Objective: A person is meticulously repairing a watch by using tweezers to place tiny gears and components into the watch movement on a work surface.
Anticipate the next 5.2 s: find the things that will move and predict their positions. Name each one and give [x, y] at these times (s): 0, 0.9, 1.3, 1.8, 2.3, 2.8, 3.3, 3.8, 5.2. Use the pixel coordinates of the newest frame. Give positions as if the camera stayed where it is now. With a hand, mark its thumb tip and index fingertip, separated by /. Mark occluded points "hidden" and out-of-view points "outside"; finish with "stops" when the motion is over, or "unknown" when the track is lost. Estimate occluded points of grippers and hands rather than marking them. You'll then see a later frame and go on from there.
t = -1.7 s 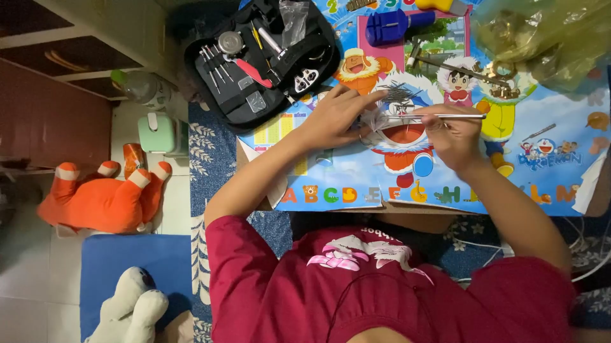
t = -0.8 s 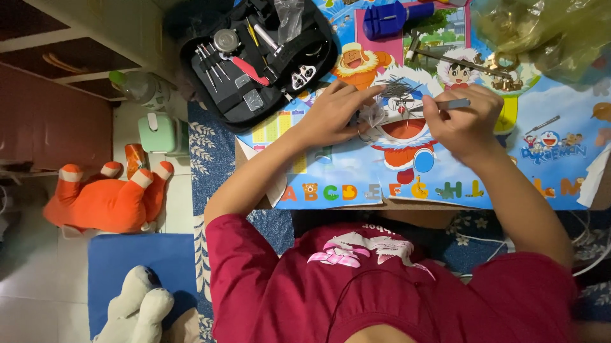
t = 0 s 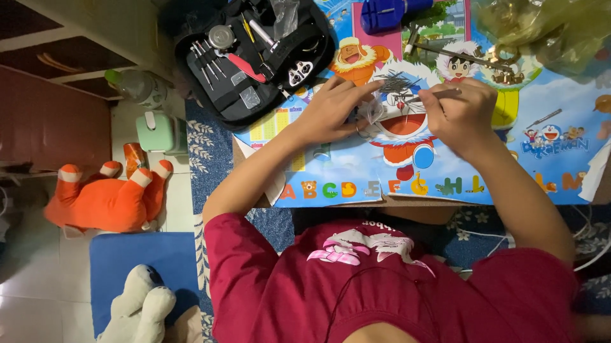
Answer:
metal tweezers: [432, 95] [438, 100] [432, 100] [430, 102] [431, 103] [441, 98] [425, 104] [423, 105] [445, 104]
right hand: [421, 88]/[429, 99] [432, 94]/[419, 113] [425, 96]/[410, 109] [426, 99]/[411, 106] [424, 99]/[412, 107] [447, 91]/[437, 124] [414, 90]/[427, 113] [410, 93]/[426, 113] [426, 96]/[423, 102]

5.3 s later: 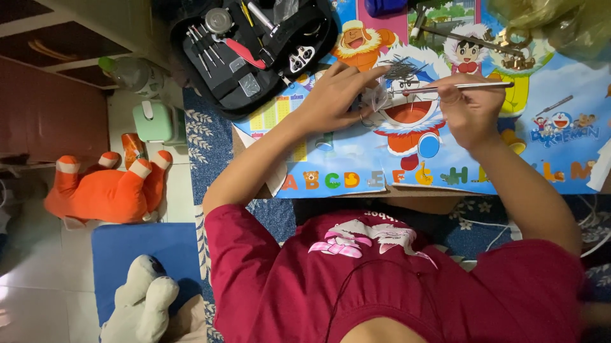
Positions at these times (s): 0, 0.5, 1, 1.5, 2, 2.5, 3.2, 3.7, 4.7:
metal tweezers: [456, 88] [440, 85] [443, 108] [405, 130] [440, 100] [450, 84] [413, 126] [411, 120] [453, 94]
small clear plastic bag: [375, 97] [374, 98] [374, 95] [371, 80] [374, 93] [375, 95] [371, 83] [371, 83] [374, 95]
left hand: [371, 104]/[386, 72] [372, 106]/[386, 71] [370, 101]/[385, 65] [368, 90]/[372, 49] [374, 102]/[385, 63] [375, 104]/[386, 64] [371, 92]/[374, 52] [369, 93]/[374, 53] [370, 100]/[386, 67]
right hand: [443, 85]/[430, 87] [434, 81]/[422, 92] [430, 100]/[442, 124] [387, 130]/[415, 140] [431, 97]/[422, 101] [442, 80]/[437, 101] [397, 118]/[409, 134] [395, 108]/[413, 128] [449, 94]/[441, 110]

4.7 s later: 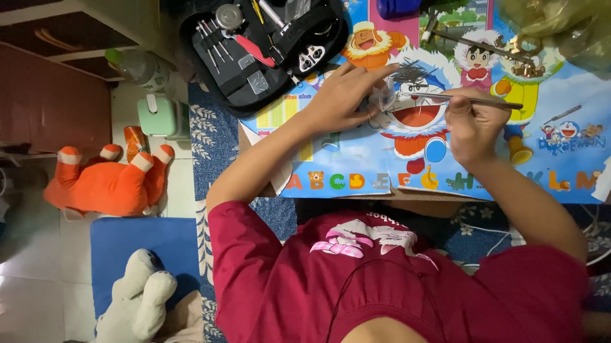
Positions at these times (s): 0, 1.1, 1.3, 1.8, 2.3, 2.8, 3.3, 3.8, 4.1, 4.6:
metal tweezers: [462, 99] [444, 96] [455, 95] [430, 110] [449, 111] [439, 113] [445, 96] [438, 98] stops
left hand: [377, 103]/[395, 70] [379, 105]/[396, 73] [378, 100]/[392, 65] [379, 97]/[389, 59] [378, 97]/[391, 61] [379, 106]/[395, 73] [378, 94]/[387, 57] stops
right hand: [458, 99]/[448, 115] [437, 92]/[430, 106] [453, 83]/[453, 116] [416, 98]/[432, 120] [431, 94]/[429, 106] [424, 113]/[421, 106] [430, 87]/[440, 99] [422, 88]/[431, 100] [423, 89]/[433, 112] [419, 89]/[431, 107]

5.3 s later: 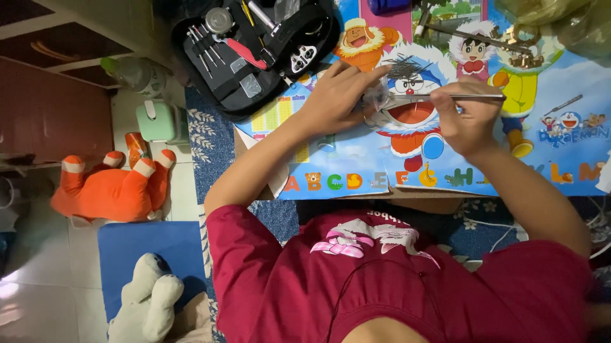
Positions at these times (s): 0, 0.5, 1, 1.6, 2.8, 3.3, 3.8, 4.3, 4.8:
metal tweezers: [449, 97] [475, 83] [456, 94] [452, 86] [444, 118] [428, 104] [441, 108] [434, 106] [449, 95]
left hand: [370, 101]/[386, 71] [373, 101]/[389, 71] [374, 102]/[389, 70] [375, 99]/[387, 67] [377, 101]/[389, 71] [372, 91]/[382, 60] [373, 99]/[388, 69] [377, 108]/[393, 80] [374, 101]/[396, 84]
right hand: [436, 92]/[433, 98] [470, 70]/[472, 102] [447, 78]/[464, 108] [437, 75]/[453, 100] [426, 115]/[428, 115] [405, 106]/[415, 109] [422, 106]/[423, 116] [416, 103]/[420, 112] [433, 87]/[439, 107]

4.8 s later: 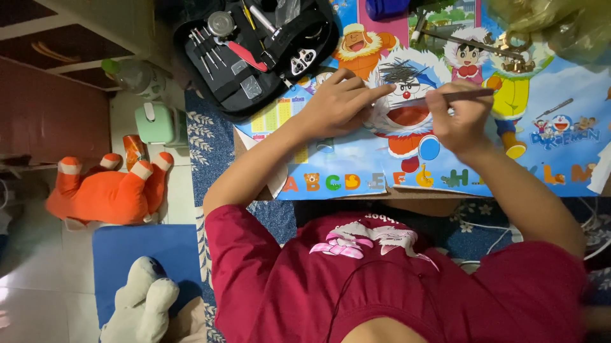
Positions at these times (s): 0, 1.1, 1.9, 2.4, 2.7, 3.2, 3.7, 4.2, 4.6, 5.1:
metal tweezers: [443, 98] [441, 92] [443, 92] [447, 92] [447, 88] [455, 81] [448, 90] [448, 92] [457, 103] [450, 90]
left hand: [371, 103]/[392, 87] [369, 101]/[383, 72] [372, 103]/[386, 75] [378, 107]/[391, 80] [377, 106]/[392, 81] [378, 108]/[392, 81] [376, 109]/[391, 85] [374, 106]/[393, 84] [376, 106]/[392, 81] [374, 104]/[388, 77]
right hand: [428, 90]/[433, 110] [430, 80]/[446, 97] [432, 77]/[449, 95] [437, 76]/[450, 97] [438, 73]/[449, 93] [441, 69]/[454, 88] [442, 88]/[428, 105] [442, 90]/[440, 111] [452, 90]/[462, 117] [438, 75]/[446, 97]

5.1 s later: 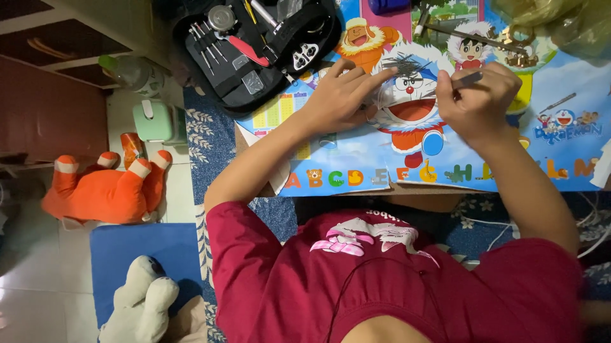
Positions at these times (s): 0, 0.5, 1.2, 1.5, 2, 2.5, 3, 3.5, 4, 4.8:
metal tweezers: [454, 85] [450, 79] [465, 84] [453, 95] [435, 95] [464, 73] [455, 76] [449, 82] stops
right hand: [442, 70]/[450, 92] [435, 67]/[458, 103] [458, 77]/[448, 95] [447, 91]/[432, 106] [426, 96]/[420, 105] [456, 58]/[465, 100] [447, 61]/[456, 88] [438, 68]/[449, 90] [433, 70]/[446, 91] [432, 69]/[448, 96]

